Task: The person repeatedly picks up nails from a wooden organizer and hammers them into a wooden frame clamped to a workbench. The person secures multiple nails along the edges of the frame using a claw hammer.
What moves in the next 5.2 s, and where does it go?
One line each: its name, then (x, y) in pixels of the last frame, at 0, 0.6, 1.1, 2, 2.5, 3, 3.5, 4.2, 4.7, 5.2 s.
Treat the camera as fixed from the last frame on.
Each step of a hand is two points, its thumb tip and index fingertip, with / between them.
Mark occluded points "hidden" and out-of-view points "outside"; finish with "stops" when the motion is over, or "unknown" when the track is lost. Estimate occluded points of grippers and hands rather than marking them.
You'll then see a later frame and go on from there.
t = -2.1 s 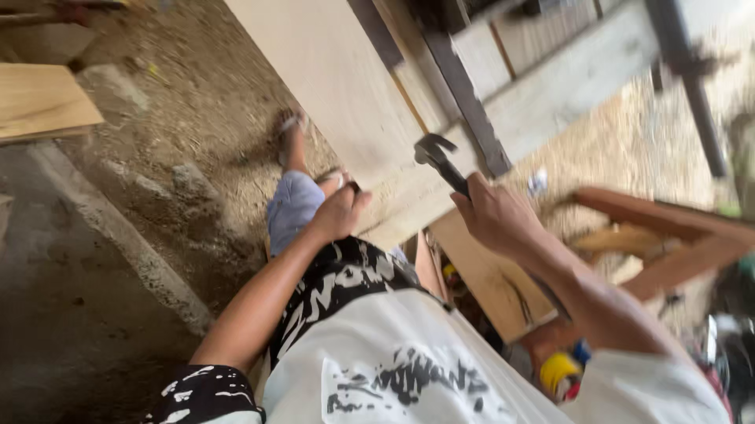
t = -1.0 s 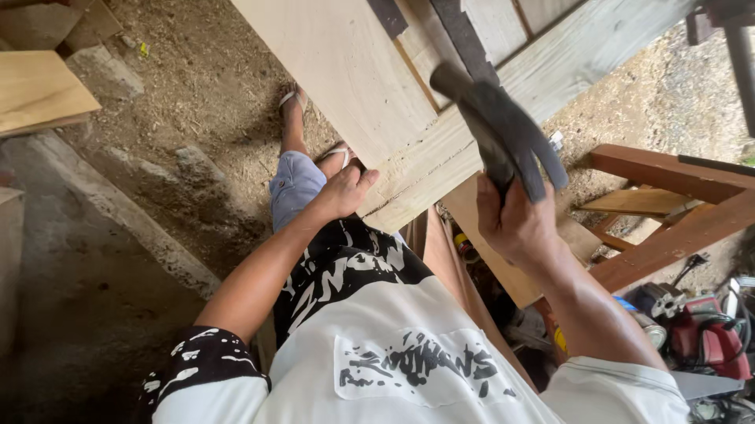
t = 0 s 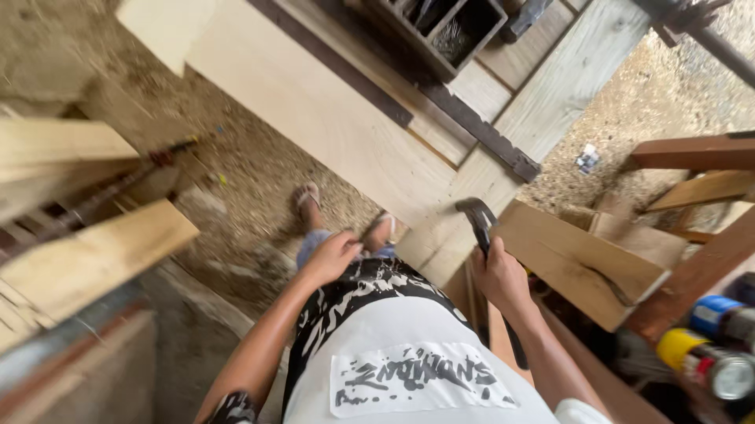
claw hammer with black handle: (490, 253) (463, 257) (466, 261) (360, 250) (321, 255) (336, 237) (319, 158) outside outside outside
dark metal nail punch: hidden outside outside hidden hidden (230, 81) outside outside outside outside
left hand: (360, 248)/(356, 246) (209, 297)/(218, 300) (239, 264)/(241, 267) (435, 7)/(435, 10) (415, 10)/(427, 15) (210, 68)/(250, 72) outside outside outside outside
right hand: (476, 252)/(491, 252) (453, 248)/(467, 253) (456, 248)/(466, 259) (350, 240)/(347, 251) (305, 250)/(306, 260) (323, 236)/(322, 246) (302, 153)/(307, 169) outside outside outside

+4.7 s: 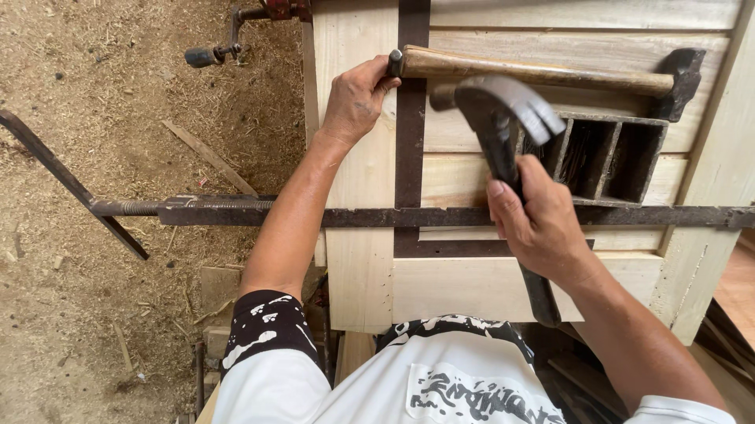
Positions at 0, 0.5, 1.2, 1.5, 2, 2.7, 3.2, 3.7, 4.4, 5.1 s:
claw hammer with black handle: (510, 183) (467, 113) (556, 143) (706, 272) outside outside outside outside outside (615, 343)
dark metal nail punch: (394, 64) (401, 59) (354, 56) (361, 95) (725, 103) outside outside outside (731, 109) (456, 298)
left hand: (399, 76)/(396, 71) (401, 72)/(403, 64) (369, 71)/(371, 58) (374, 96)/(372, 88) (729, 124)/(728, 112) outside outside outside (739, 129)/(742, 117) (467, 306)/(465, 300)
right hand: (493, 181)/(498, 192) (464, 108)/(472, 99) (547, 163)/(535, 178) (694, 275)/(672, 269) outside outside outside outside outside (606, 351)/(601, 344)

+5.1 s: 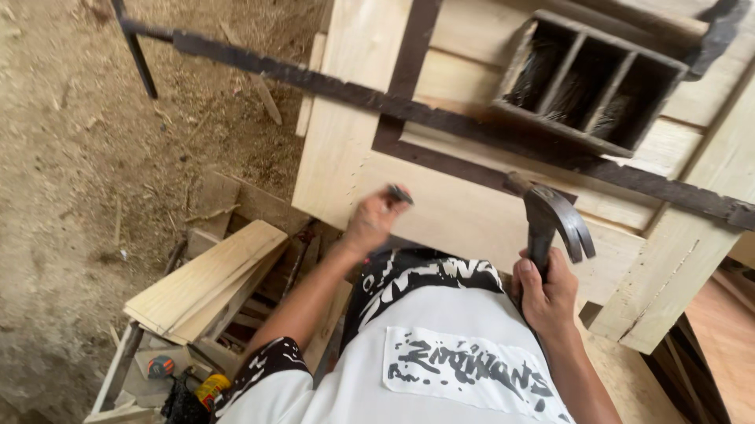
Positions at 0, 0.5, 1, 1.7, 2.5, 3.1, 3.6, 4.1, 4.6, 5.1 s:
claw hammer with black handle: (538, 253) (463, 260) (468, 312) (308, 308) (318, 352) (324, 376) (317, 320) (308, 331) stops
dark metal nail punch: (399, 196) (357, 163) (363, 153) (352, 192) (344, 201) (349, 199) (349, 187) (352, 211) (347, 216) (348, 217)
left hand: (406, 203)/(408, 202) (348, 164)/(360, 160) (353, 168)/(362, 166) (336, 196)/(345, 196) (336, 198)/(341, 197) (343, 197)/(347, 198) (340, 187)/(342, 189) (341, 213)/(345, 212) stops
right hand: (527, 259)/(525, 256) (452, 256)/(454, 253) (462, 309)/(457, 306) (302, 304)/(304, 299) (301, 345)/(315, 337) (300, 365)/(304, 351) (316, 311)/(314, 307) (309, 324)/(304, 321) (305, 321)/(301, 317) (310, 318)/(309, 313)

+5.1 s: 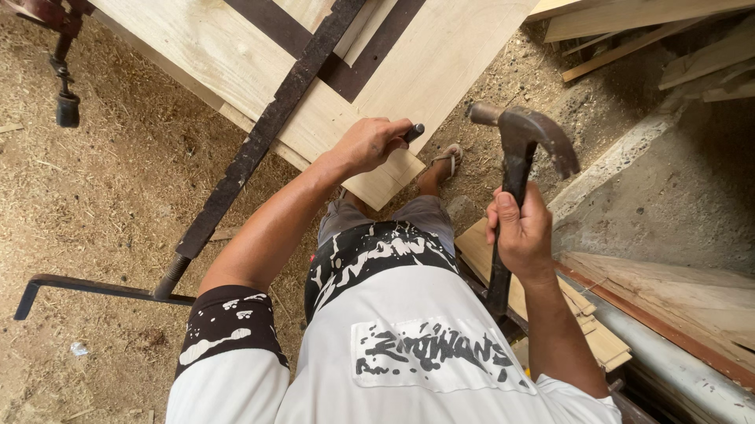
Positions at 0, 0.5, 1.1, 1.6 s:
claw hammer with black handle: (511, 200) (494, 178) (482, 190) (596, 189)
right hand: (502, 193)/(497, 198) (480, 168)/(481, 178) (479, 175)/(479, 189) (537, 188)/(531, 189)

